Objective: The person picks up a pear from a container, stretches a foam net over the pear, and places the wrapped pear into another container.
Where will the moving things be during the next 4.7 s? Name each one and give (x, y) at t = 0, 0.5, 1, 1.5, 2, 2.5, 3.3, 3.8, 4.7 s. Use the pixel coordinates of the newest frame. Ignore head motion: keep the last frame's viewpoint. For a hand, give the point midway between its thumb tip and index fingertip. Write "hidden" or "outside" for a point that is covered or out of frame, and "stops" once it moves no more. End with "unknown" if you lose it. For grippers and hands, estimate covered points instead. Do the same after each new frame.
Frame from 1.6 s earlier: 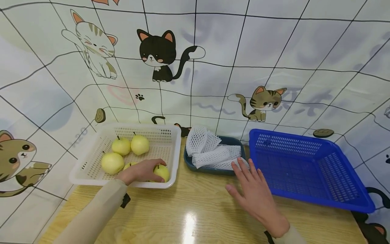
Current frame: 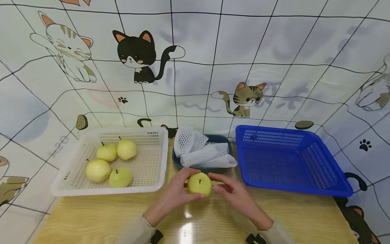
yellow-green pear: (200, 184) (204, 193) (207, 195) stops
white foam net: (219, 162) (219, 162) (219, 162) (219, 162) (217, 162) (219, 158) (223, 187) (205, 192) (213, 195)
left hand: (205, 185) (207, 193) (210, 196) (200, 181) (198, 182) (196, 182) (201, 171) (209, 169) (207, 176)
right hand: (214, 181) (213, 191) (215, 194) (228, 178) (230, 164) (233, 159) (234, 164) (219, 173) (217, 176)

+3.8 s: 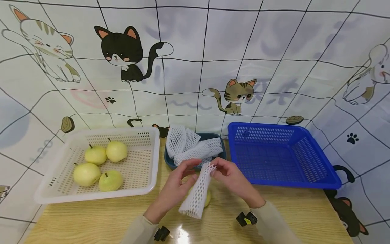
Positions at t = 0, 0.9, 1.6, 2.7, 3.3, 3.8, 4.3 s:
white foam net: (199, 191) (206, 194) (197, 189) (202, 185) (201, 193) stops
left hand: (201, 169) (199, 176) (194, 173) (194, 172) (194, 179) (193, 181) (195, 179)
right hand: (211, 172) (209, 175) (208, 175) (215, 173) (211, 182) stops

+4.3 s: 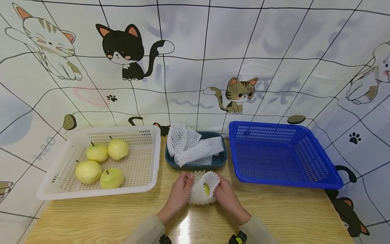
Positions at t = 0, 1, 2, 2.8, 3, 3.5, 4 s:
left hand: (196, 177) (191, 183) (189, 189) (190, 191) (191, 192) (194, 189) (204, 189)
right hand: (211, 180) (213, 183) (214, 186) (214, 190) (213, 190) (216, 188) (206, 194)

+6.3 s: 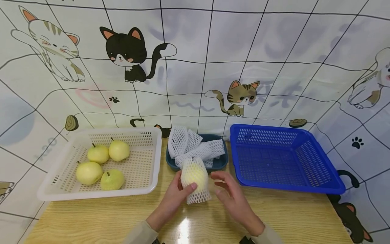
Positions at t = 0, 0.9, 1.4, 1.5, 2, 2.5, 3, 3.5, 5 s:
yellow-green pear: (194, 178) (205, 177) (211, 177) (216, 178) (255, 170) (286, 144) (296, 142) (294, 149) (297, 155)
white foam net: (195, 180) (205, 179) (211, 178) (216, 179) (255, 171) (286, 146) (296, 143) (295, 150) (297, 156)
left hand: (195, 176) (193, 173) (194, 172) (196, 172) (230, 186) (249, 197) stops
right hand: (215, 182) (209, 173) (216, 172) (221, 173) (260, 166) (291, 140) (294, 142) (303, 145) (302, 136)

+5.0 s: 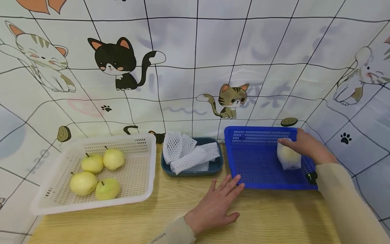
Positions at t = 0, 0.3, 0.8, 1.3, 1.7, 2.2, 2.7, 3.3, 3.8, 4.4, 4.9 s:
left hand: (245, 200) (244, 200) (234, 193) (187, 177) (151, 169) (132, 160) (101, 154) (94, 150) (106, 144) (111, 153) (118, 160)
right hand: (292, 134) (286, 137) (271, 148) (239, 162) (204, 175) (160, 196) unknown

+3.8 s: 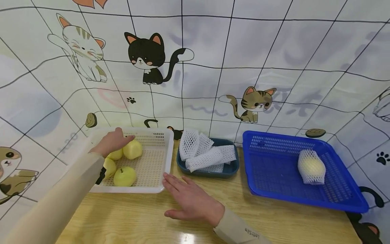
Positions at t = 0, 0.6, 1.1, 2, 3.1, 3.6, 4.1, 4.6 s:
yellow-green pear: (133, 149) (133, 149) (135, 150) (135, 151) (146, 138) (157, 142) (180, 161) (200, 181)
left hand: (128, 135) (131, 144) (137, 151) (140, 151) (150, 138) (160, 140) (183, 159) (202, 181)

